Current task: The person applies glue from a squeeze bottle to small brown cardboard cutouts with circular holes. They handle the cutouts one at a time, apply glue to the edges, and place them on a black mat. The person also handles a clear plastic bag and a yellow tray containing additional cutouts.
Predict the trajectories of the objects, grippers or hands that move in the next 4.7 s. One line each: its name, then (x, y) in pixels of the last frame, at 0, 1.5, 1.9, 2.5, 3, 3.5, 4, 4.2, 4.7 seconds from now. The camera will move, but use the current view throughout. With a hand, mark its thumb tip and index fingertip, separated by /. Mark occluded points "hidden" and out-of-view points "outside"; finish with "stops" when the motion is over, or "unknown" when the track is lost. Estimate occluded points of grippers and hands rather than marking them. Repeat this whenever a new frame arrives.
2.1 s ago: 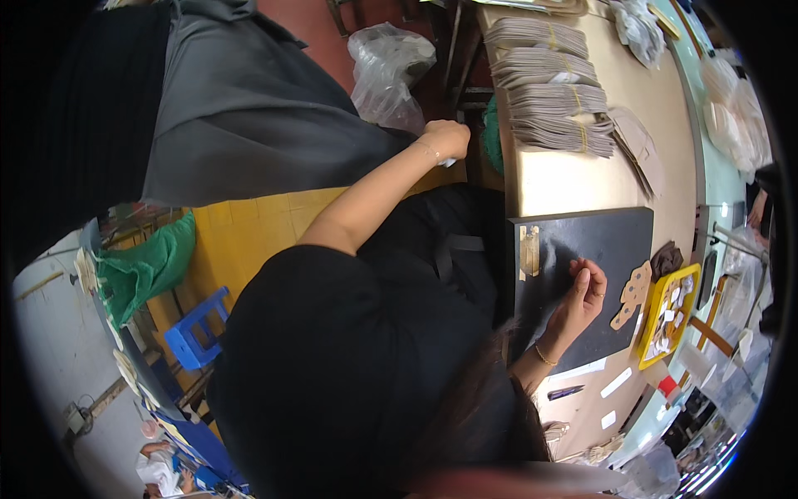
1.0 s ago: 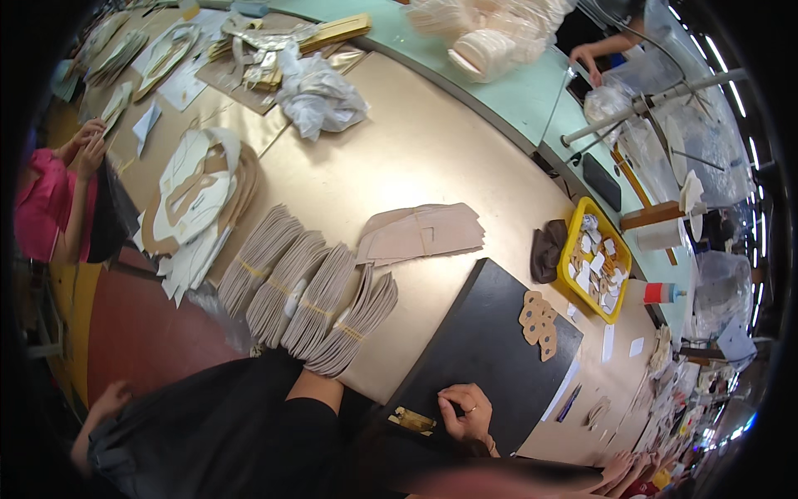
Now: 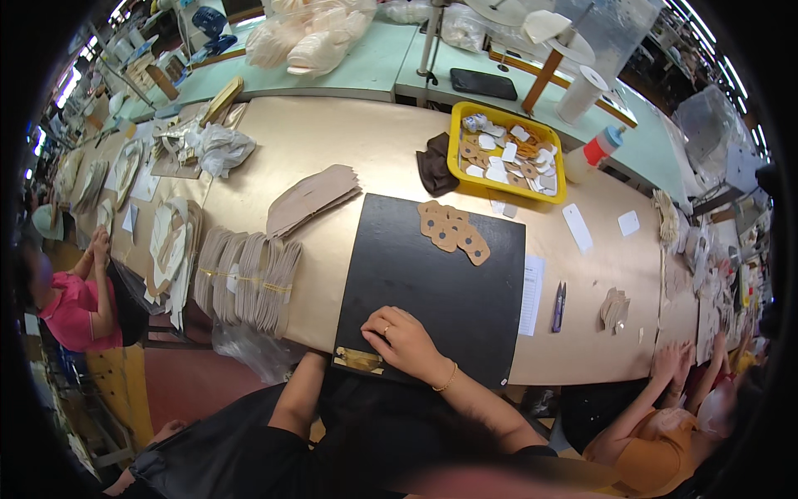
stack of metallic and beige leather pieces: (312, 200) (312, 200) (312, 200) (308, 197) (352, 194) (400, 310) (386, 303) (357, 253) (398, 295)
yellow rubber band: hidden hidden hidden hidden hidden (407, 319) (417, 358) (460, 321) (529, 253)
right hand: (368, 335)/(370, 330) (413, 332)/(411, 324) (418, 329)/(417, 322) (415, 312)/(416, 311) (444, 289)/(443, 283) (440, 327)/(440, 320) (453, 369)/(451, 362) (419, 376)/(422, 373) (545, 252)/(560, 229)

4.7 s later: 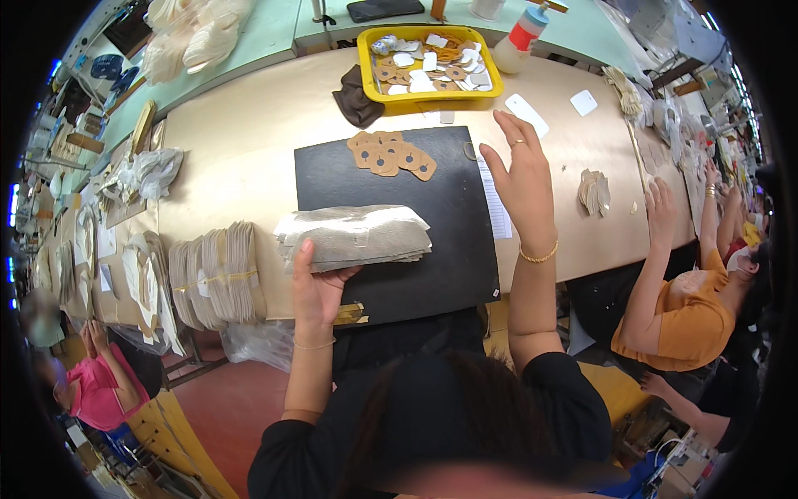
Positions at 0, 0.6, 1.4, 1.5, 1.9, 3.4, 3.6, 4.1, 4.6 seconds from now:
stack of metallic and beige leather pieces: (354, 237) (340, 228) (319, 207) stops
left hand: (304, 241)/(325, 222) (295, 225)/(314, 216) (284, 214)/(252, 209) (287, 222)/(243, 213) (323, 234)/(285, 187) (485, 220)/(510, 192) stops
right hand: (491, 145)/(499, 116) (435, 239)/(434, 209) (430, 236)/(427, 207) (435, 221)/(432, 193) (457, 150)/(456, 127) (409, 73)/(396, 59) (410, 73)/(400, 59) (411, 70)/(410, 58) (411, 55)/(407, 42)

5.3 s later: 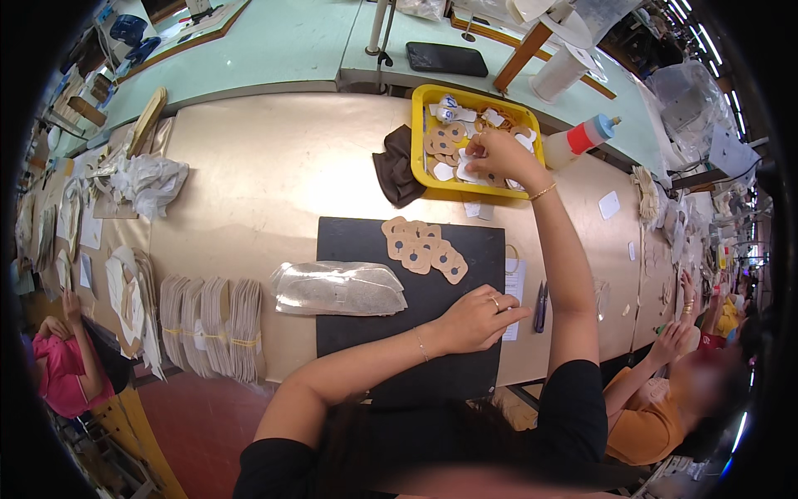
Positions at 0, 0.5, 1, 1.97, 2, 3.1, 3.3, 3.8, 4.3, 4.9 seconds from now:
bunch of brown cutouts with round holes: hidden hidden hidden (481, 149) (483, 146) (454, 254) (451, 257) (448, 257) (438, 252) (441, 256)
left hand: (502, 324)/(527, 311) (502, 324)/(524, 312) (504, 324)/(522, 313) (502, 320)/(522, 311) (503, 316)/(522, 307) (447, 223)/(463, 219) (450, 224)/(468, 217) (446, 227)/(464, 227) (433, 218)/(454, 227) (439, 225)/(458, 230)
right hand: (473, 168)/(474, 156) (474, 172)/(482, 164) (478, 184)/(476, 167) (479, 149)/(481, 143) (481, 145)/(483, 140) (462, 254)/(471, 248) (446, 271)/(456, 259) (498, 179)/(498, 167) (482, 152)/(487, 148) (465, 138)/(466, 131)

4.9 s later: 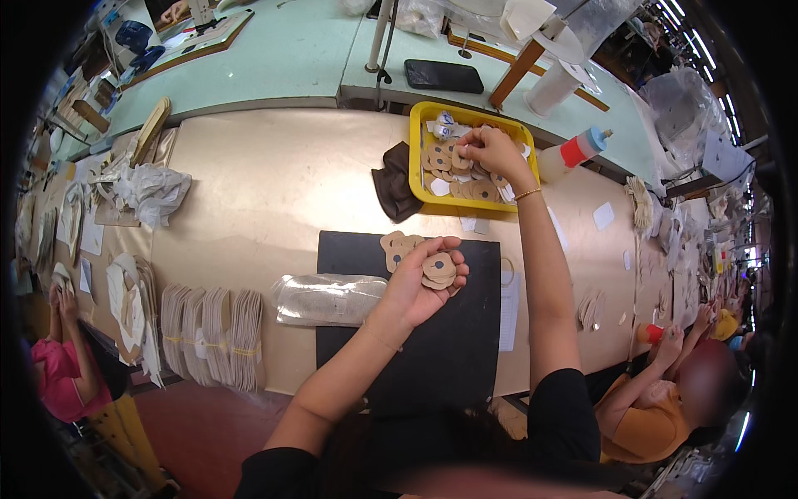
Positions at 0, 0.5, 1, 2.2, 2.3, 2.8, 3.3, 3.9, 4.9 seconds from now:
left hand: (436, 239)/(454, 244) (439, 242)/(453, 246) (442, 246)/(455, 249) (439, 244)/(453, 245) (439, 244)/(453, 246) (437, 242)/(451, 244) (413, 224)/(442, 220) (432, 241)/(460, 238) (409, 240)/(434, 235)
right hand: (461, 154)/(462, 147) (465, 159)/(467, 154) (459, 148)/(466, 141) (444, 176)/(451, 166) (442, 167)/(450, 159) (455, 141)/(461, 139) (456, 202)/(458, 194) (442, 279)/(451, 254) (435, 158)/(441, 137)

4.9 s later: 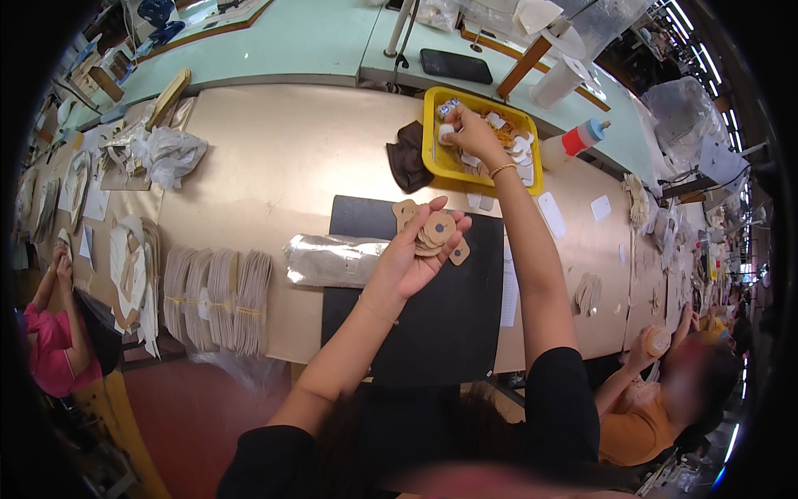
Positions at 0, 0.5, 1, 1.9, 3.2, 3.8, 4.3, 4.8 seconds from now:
glue squeeze bottle with blue cap and red band: (571, 142) (571, 142) (571, 142) (571, 142) (577, 172) (575, 283) (540, 256) (550, 264)
bunch of brown cutouts with round holes: (433, 232) (434, 231) (461, 250) (463, 241) (450, 244) (453, 297) (459, 302) (459, 302)
left hand: (420, 206)/(444, 204) (426, 207)/(447, 196) (448, 219)/(475, 226) (467, 237)/(465, 206) (456, 241)/(461, 222) (465, 296)/(469, 286) (473, 304)/(476, 295) (473, 306)/(476, 296)
right hand: (445, 139)/(451, 121) (445, 244)/(449, 223) (460, 270)/(468, 241) (456, 256)/(470, 232) (591, 186)/(587, 175) (538, 282)/(556, 254) (498, 260)/(513, 245) (511, 260)/(528, 245)

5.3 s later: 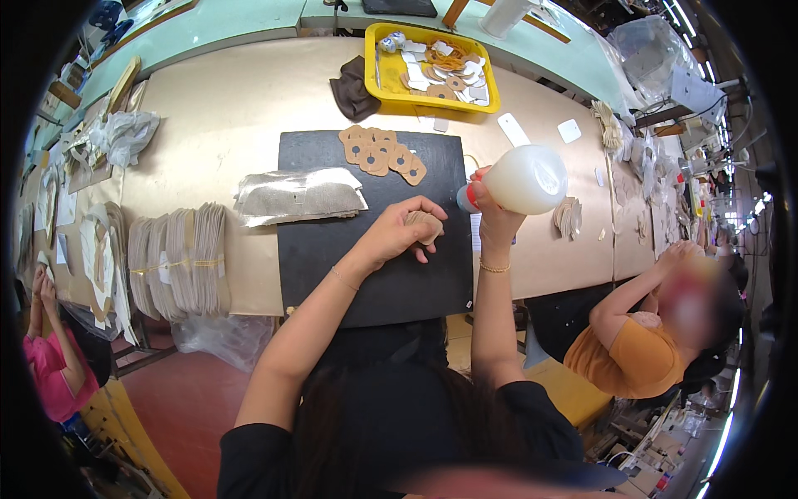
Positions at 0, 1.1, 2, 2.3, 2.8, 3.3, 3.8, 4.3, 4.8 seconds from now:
glue squeeze bottle with blue cap and red band: (514, 183) (513, 161) (558, 183) (533, 166) (518, 174) (533, 182) (537, 187) (544, 190) (551, 191)
bunch of brown cutouts with round holes: (423, 227) (429, 223) (414, 215) (402, 227) (410, 245) (436, 244) (433, 248) (429, 235) (433, 234)
left hand: (439, 226)/(443, 219) (443, 224)/(444, 215) (432, 215)/(426, 204) (421, 227)/(416, 212) (440, 235)/(445, 220) (487, 248)/(469, 236) (473, 239)/(469, 233) (463, 229)/(460, 224) (475, 226)/(484, 214)
right hand: (473, 177)/(488, 167) (482, 150)/(494, 142) (593, 190)/(555, 159) (568, 166)/(519, 148) (549, 161)/(505, 149) (573, 172)/(511, 151) (578, 179)/(527, 154) (580, 183)/(538, 158) (587, 184)/(541, 159)

